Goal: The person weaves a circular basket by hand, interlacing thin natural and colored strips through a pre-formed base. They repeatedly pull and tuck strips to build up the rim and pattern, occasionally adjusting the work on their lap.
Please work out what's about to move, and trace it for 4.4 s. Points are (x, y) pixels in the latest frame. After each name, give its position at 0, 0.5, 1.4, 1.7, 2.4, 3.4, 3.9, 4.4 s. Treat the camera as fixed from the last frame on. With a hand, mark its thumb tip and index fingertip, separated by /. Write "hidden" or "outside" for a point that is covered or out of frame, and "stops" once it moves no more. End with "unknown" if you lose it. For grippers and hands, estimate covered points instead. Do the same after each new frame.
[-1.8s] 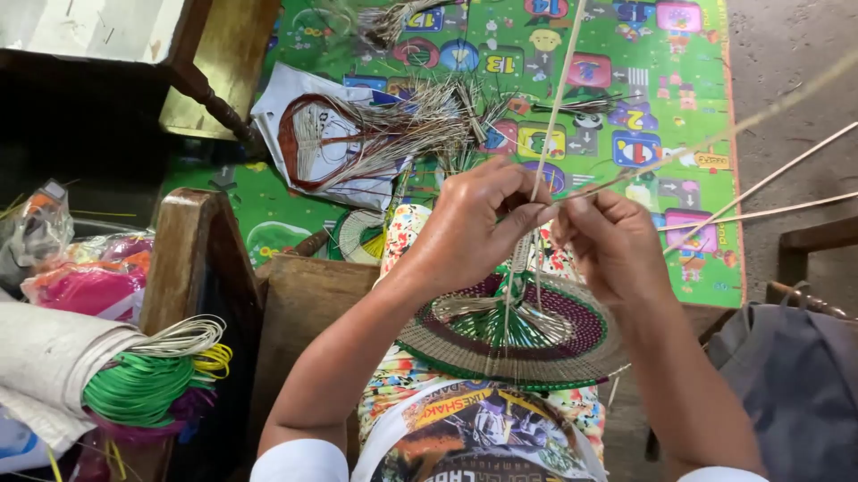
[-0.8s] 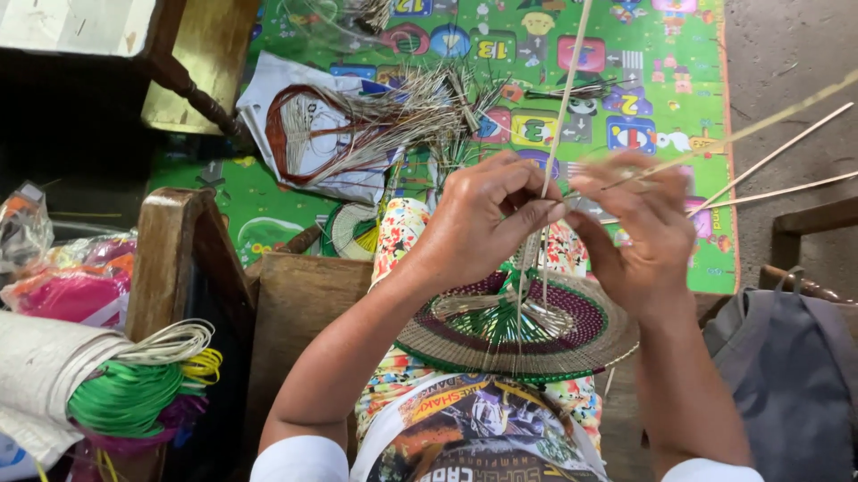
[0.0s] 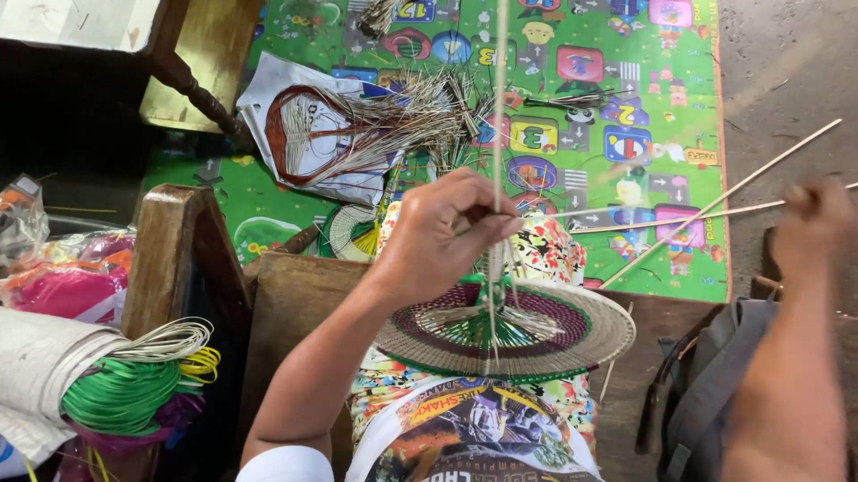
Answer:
left hand: (514, 223)/(510, 220) (546, 214)/(536, 218) (552, 220)/(545, 215) (533, 227)/(546, 205) (593, 104)/(562, 108) (547, 201)/(557, 199) (567, 196)/(571, 195) (562, 211)/(565, 185)
right hand: (794, 189)/(794, 189) (666, 230)/(659, 224) (560, 204)/(555, 208) (576, 189)/(571, 190) (561, 188)/(570, 194) (572, 188)/(580, 190) (567, 187)/(581, 189) (574, 182)/(571, 188)

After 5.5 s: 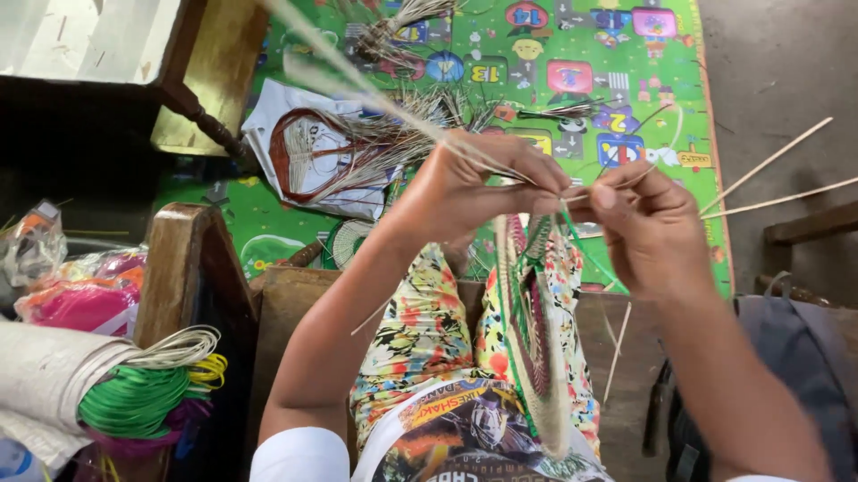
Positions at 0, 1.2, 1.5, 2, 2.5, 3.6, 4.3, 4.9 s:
round woven fan with green, purple and natural strips: (531, 315) (484, 308) (486, 312) (486, 313) (481, 309) (479, 308) stops
left hand: (555, 208)/(560, 193) (486, 207)/(492, 189) (482, 212)/(496, 194) (482, 220)/(499, 195) (481, 189)/(491, 187) (486, 185)/(478, 186) (473, 172)/(464, 192) (454, 193)/(466, 193)
right hand: (596, 194)/(600, 188) (526, 180)/(529, 180) (527, 180)/(530, 181) (524, 175)/(528, 176) (507, 230)/(504, 240) (488, 221)/(501, 190) (487, 169)/(484, 178) (470, 221)/(481, 213)

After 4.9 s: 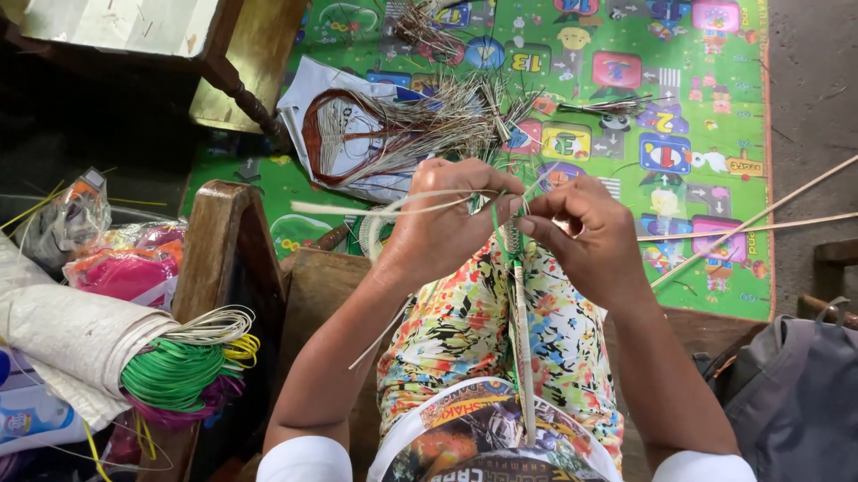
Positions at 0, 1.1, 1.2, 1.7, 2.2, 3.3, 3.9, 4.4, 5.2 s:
round woven fan with green, purple and natural strips: (519, 311) (518, 312) (507, 310) (503, 328) (498, 328) (491, 327) (499, 326) (501, 328) (503, 333)
left hand: (509, 193)/(522, 193) (504, 190)/(503, 193) (505, 183)/(506, 187) (516, 213)/(518, 220) (513, 220)/(514, 216) (510, 209)/(502, 213) (499, 195)/(498, 212) (491, 227)/(499, 227) (504, 223)/(519, 221)
right hand: (520, 221)/(532, 214) (510, 241)/(506, 192) (499, 238)/(491, 209) (497, 266)/(520, 258) (468, 293)/(455, 293) (533, 206)/(534, 192) (525, 188)/(527, 195) (614, 140)/(607, 152) (504, 244)/(516, 243)

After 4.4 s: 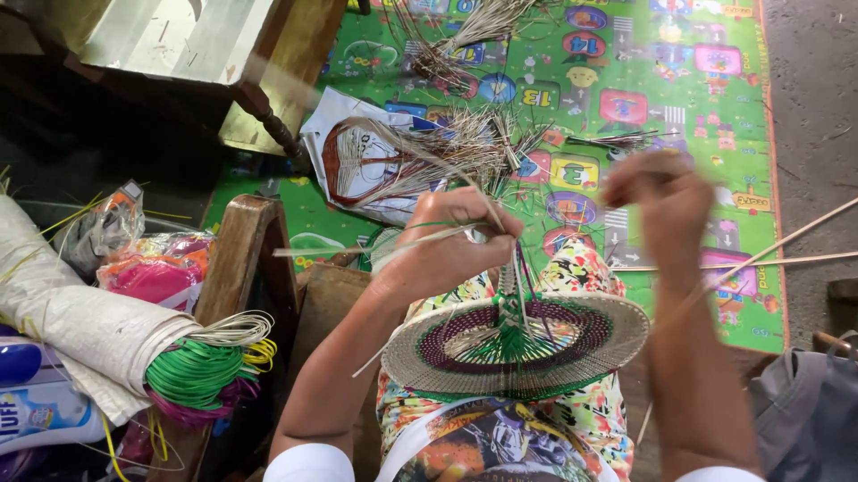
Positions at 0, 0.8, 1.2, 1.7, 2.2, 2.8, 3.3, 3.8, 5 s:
left hand: (506, 241)/(514, 242) (519, 237)/(533, 236) (517, 242)/(530, 239) (537, 241)/(529, 244) (520, 229)/(518, 230) (518, 235)/(512, 253) (552, 253)/(520, 263) (523, 234)/(509, 246) (498, 221)/(495, 225)
right hand: (622, 168)/(615, 178) (517, 258)/(529, 258) (538, 265)/(540, 265) (646, 239)/(612, 221) (493, 315)/(506, 329) (522, 271)/(528, 275) (648, 180)/(618, 169) (531, 259)/(525, 254) (505, 225)/(502, 220)

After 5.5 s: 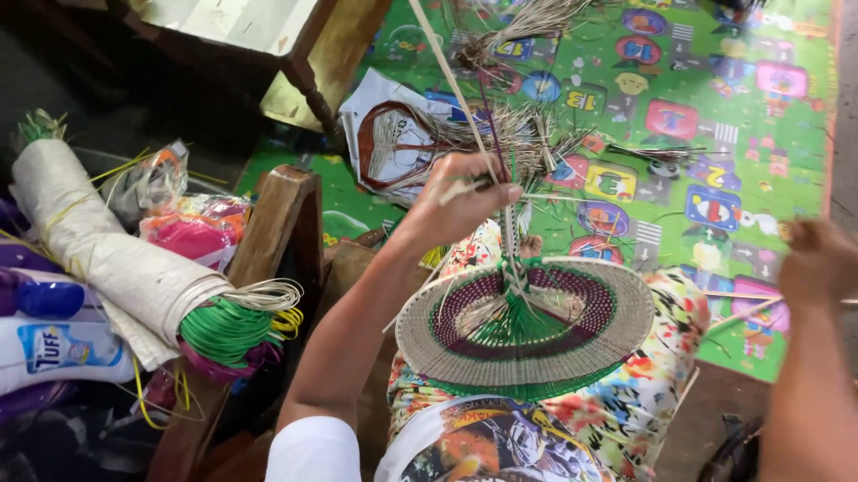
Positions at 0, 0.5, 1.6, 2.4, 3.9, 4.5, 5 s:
round woven fan with green, purple and natural strips: (521, 316) (576, 277) (566, 281) (577, 275) stops
left hand: (516, 186)/(508, 194) (615, 196)/(604, 195) outside (584, 222)/(587, 200) (575, 223)/(573, 218) stops
right hand: (790, 223)/(789, 227) (650, 245)/(640, 248) (608, 223)/(606, 217) (591, 224)/(594, 221) (558, 239)/(569, 237) (567, 245)/(569, 249) (590, 239)/(581, 250)

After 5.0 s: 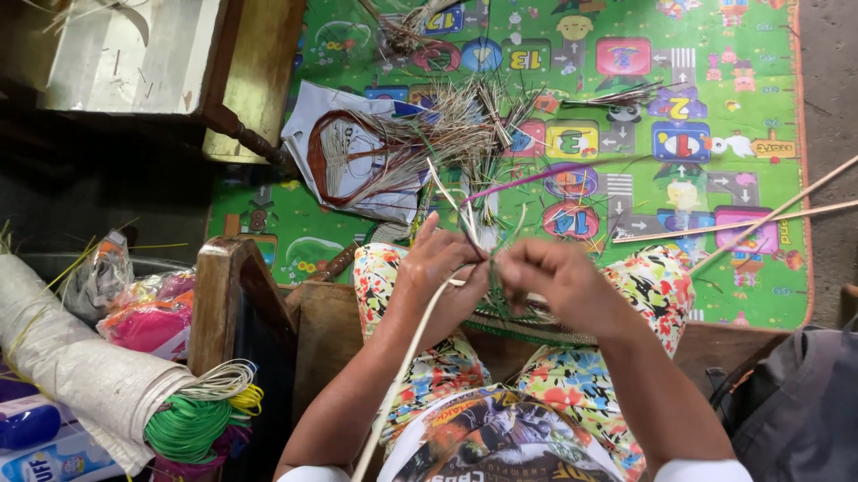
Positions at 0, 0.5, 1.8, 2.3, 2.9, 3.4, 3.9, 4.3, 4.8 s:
round woven fan with green, purple and natural strips: (499, 308) (504, 301) (518, 327) (494, 324) (499, 323) (498, 330) stops
left hand: (485, 261)/(485, 259) (480, 251)/(479, 259) (477, 252)/(472, 247) (487, 210)/(484, 210) (489, 233)/(493, 228) (500, 244)/(500, 242) (505, 260)/(501, 249) (488, 245)/(485, 246) (488, 244)/(484, 237)
right hand: (505, 270)/(500, 282) (489, 249)/(495, 238) (479, 275)/(480, 254) (514, 205)/(519, 209) (527, 217)/(524, 223) (570, 177)/(568, 180) (507, 248)/(502, 261) (498, 233)/(505, 229) (504, 248)/(502, 233)

